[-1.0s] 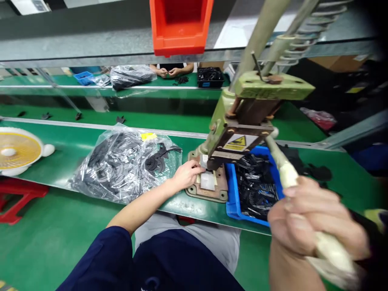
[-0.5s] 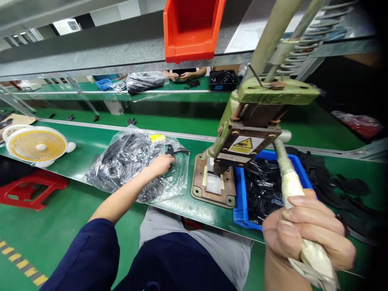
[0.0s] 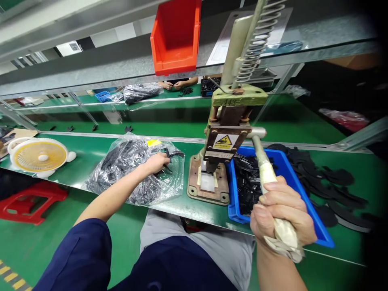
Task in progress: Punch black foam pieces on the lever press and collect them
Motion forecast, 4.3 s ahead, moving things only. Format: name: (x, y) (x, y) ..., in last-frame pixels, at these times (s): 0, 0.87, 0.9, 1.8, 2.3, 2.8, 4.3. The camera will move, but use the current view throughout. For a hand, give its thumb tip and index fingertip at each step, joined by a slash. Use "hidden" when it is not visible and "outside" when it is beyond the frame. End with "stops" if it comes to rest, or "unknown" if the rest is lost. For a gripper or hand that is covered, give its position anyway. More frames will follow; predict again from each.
curved black foam piece: (166, 160) (177, 169) (180, 169) (200, 173) (200, 173) (197, 172) (196, 171)
left hand: (163, 164)/(166, 166) (176, 173)/(176, 169) (178, 172)/(178, 168) (200, 173)/(196, 170) (201, 174)/(199, 170) (201, 171)/(196, 168) (179, 170)/(182, 167)
right hand: (252, 201)/(266, 215) (256, 204)/(266, 214) (256, 203)/(266, 215) (262, 203)/(271, 215) (260, 205)/(270, 217) stops

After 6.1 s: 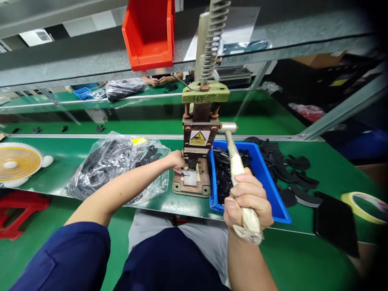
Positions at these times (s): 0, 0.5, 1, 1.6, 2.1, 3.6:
tape-wrapped press lever: (238, 170) (252, 170) (325, 130) (285, 130) stops
curved black foam piece: (186, 171) (183, 166) (178, 168) (180, 198) (186, 206) (125, 127)
left hand: (184, 167)/(184, 163) (185, 171)/(185, 164) (180, 172)/(179, 165) (177, 196)/(183, 196) (180, 206)/(182, 203) (128, 129)/(126, 126)
right hand: (226, 197)/(236, 206) (231, 190)/(244, 198) (223, 147)/(255, 125) (180, 204)/(179, 208) (185, 212)/(182, 218) unknown

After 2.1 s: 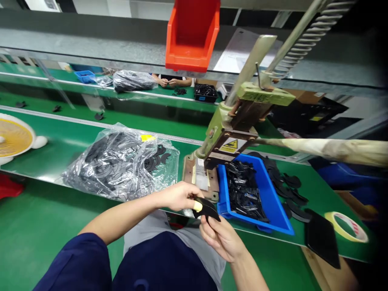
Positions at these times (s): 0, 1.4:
curved black foam piece: (206, 209) (136, 120)
left hand: (202, 209)/(202, 206) (139, 123)/(136, 119)

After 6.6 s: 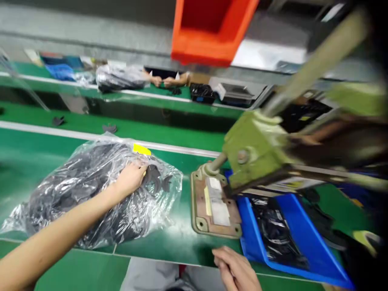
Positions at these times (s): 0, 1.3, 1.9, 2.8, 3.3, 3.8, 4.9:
tape-wrapped press lever: (370, 184) (370, 184) (370, 184) (370, 184) (370, 184) (330, 229) (295, 220)
thin black plastic insert: hidden outside (232, 278) (217, 203) (216, 198) (220, 199) hidden

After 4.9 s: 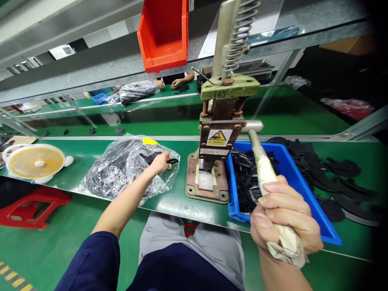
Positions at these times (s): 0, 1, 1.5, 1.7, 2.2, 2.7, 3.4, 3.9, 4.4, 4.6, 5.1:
curved black foam piece: (172, 162) (196, 171) (198, 170) (198, 170) (196, 171) (194, 170) (194, 170) (194, 170) (194, 170) hidden hidden
curved black foam piece: hidden hidden hidden hidden hidden hidden (159, 159) (165, 162) (182, 169) (197, 171) (201, 172)
left hand: (167, 167)/(171, 163) (203, 169)/(195, 163) (205, 169)/(196, 166) (203, 169)/(193, 166) (202, 170)/(198, 166) (161, 164)/(161, 163) (158, 160)/(156, 154) (167, 164)/(165, 161) (190, 165)/(185, 166) (203, 170)/(196, 166) (199, 171)/(199, 165)

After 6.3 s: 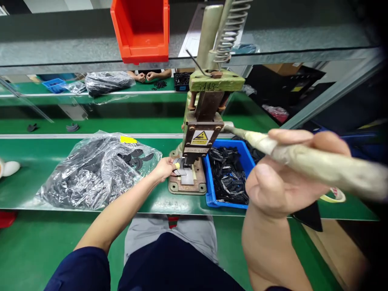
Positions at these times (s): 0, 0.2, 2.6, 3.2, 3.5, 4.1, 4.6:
tape-wrapped press lever: (291, 155) (305, 127) stops
curved black foam piece: (179, 168) (174, 172) hidden (104, 128) stops
thin black plastic insert: hidden hidden hidden hidden hidden (220, 183) (229, 179)
left hand: (182, 167)/(177, 165) (179, 170)/(173, 169) (115, 128)/(114, 123) (139, 164)/(139, 161) (141, 163)/(141, 158) (149, 171)/(153, 166) (167, 186)/(172, 183)
right hand: (261, 166)/(315, 137) (230, 162)/(235, 147) unknown

